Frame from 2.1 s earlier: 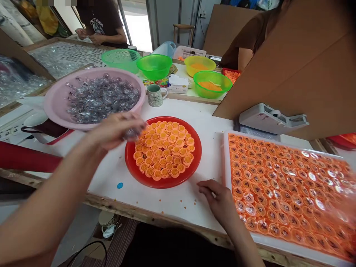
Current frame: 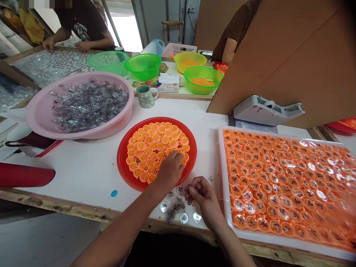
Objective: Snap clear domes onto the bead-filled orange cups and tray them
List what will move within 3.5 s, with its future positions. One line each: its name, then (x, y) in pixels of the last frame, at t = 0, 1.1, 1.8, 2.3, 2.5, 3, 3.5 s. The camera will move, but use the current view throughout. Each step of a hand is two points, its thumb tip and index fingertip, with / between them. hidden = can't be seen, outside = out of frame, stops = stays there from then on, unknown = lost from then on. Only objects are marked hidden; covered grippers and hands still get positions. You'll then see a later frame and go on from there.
bead-filled orange cup: hidden (187, 196) (190, 195) (190, 197) (192, 198) (193, 193) (198, 199)
clear plastic dome: (187, 190) (189, 194) (195, 193) (192, 198) (193, 196) (195, 193) (199, 200)
left hand: (180, 163)/(184, 162) (189, 204)/(197, 191) (191, 203)/(193, 189) (190, 201)/(196, 192) (190, 200)/(196, 190) (192, 200)/(195, 189) (199, 205)/(204, 192)
right hand: (189, 187)/(192, 187) (189, 195)/(191, 196) (196, 198)/(196, 202) (197, 201)/(197, 191) (194, 207)/(197, 195) (200, 201)/(200, 197) (203, 209)/(203, 198)

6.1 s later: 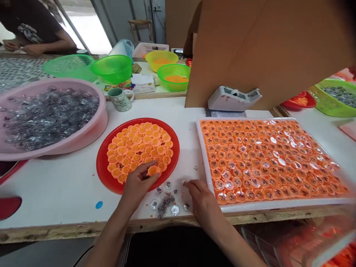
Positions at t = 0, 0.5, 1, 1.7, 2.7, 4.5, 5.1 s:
bead-filled orange cup: (154, 171) (160, 178) (168, 183) (171, 187) (177, 188) hidden hidden
clear plastic dome: (184, 182) (179, 186) (177, 190) (173, 186) (178, 189) hidden hidden
left hand: (161, 172)/(158, 162) (164, 181)/(165, 172) (169, 181)/(172, 176) (178, 192)/(180, 189) (175, 192)/(185, 177) unknown
right hand: (193, 194)/(181, 192) (178, 185)/(178, 181) (180, 190)/(180, 193) (180, 186)/(172, 188) (187, 193)/(178, 195) (342, 181)/(336, 181) (315, 165)/(311, 163)

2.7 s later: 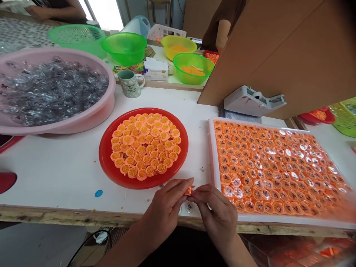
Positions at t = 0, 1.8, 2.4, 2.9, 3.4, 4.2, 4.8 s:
bead-filled orange cup: hidden hidden hidden (183, 166) (164, 184) (169, 181) (174, 185)
right hand: (199, 196)/(190, 198) outside/(351, 205) (329, 184)/(323, 181) (236, 217)/(226, 216) (183, 193)/(174, 192) (184, 189)/(190, 189) (191, 187)/(190, 181)

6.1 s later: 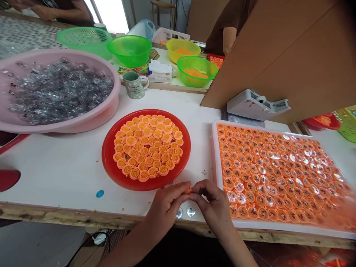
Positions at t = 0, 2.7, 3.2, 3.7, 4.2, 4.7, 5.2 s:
bead-filled orange cup: hidden hidden (175, 175) (165, 188) (170, 189) (171, 189) (175, 189)
right hand: (189, 193)/(193, 194) (336, 205)/(335, 209) (209, 221)/(198, 223) (196, 212)/(188, 215) (192, 201)/(187, 200) (189, 199)/(190, 195) (195, 193)/(194, 188)

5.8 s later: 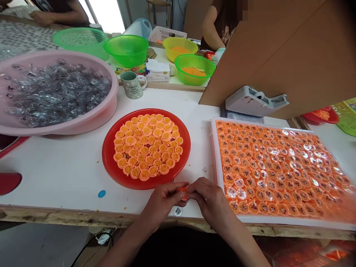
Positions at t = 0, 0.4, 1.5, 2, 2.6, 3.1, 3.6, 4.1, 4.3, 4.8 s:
bead-filled orange cup: (183, 193) (185, 184) (187, 185) (188, 185) (189, 186) (186, 184) stops
clear plastic dome: (186, 193) (187, 185) (188, 187) (189, 186) (190, 187) (188, 186) stops
right hand: (190, 190)/(185, 196) (191, 183)/(191, 185) (195, 193)/(193, 192) (197, 192)/(192, 189) (199, 192)/(196, 190) (194, 189)/(192, 184) (196, 189)/(194, 189) (191, 186)/(192, 189) (192, 188)/(192, 191) (193, 188)/(194, 185)

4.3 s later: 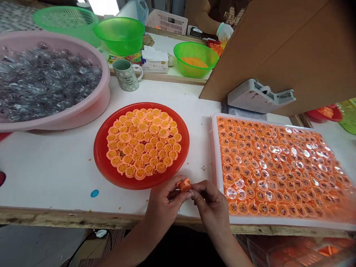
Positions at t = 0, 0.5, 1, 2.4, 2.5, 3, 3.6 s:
left hand: (191, 191)/(190, 181) (190, 191)/(190, 181) (190, 191)/(189, 181) (189, 189)/(187, 182) (189, 191)/(188, 183) (185, 188)/(190, 183) (184, 182)/(186, 180)
right hand: (190, 190)/(191, 193) (191, 189)/(192, 187) (193, 190)/(190, 188) (192, 194)/(191, 182) (190, 195)/(193, 184) (186, 197)/(189, 188) (190, 197)/(187, 185)

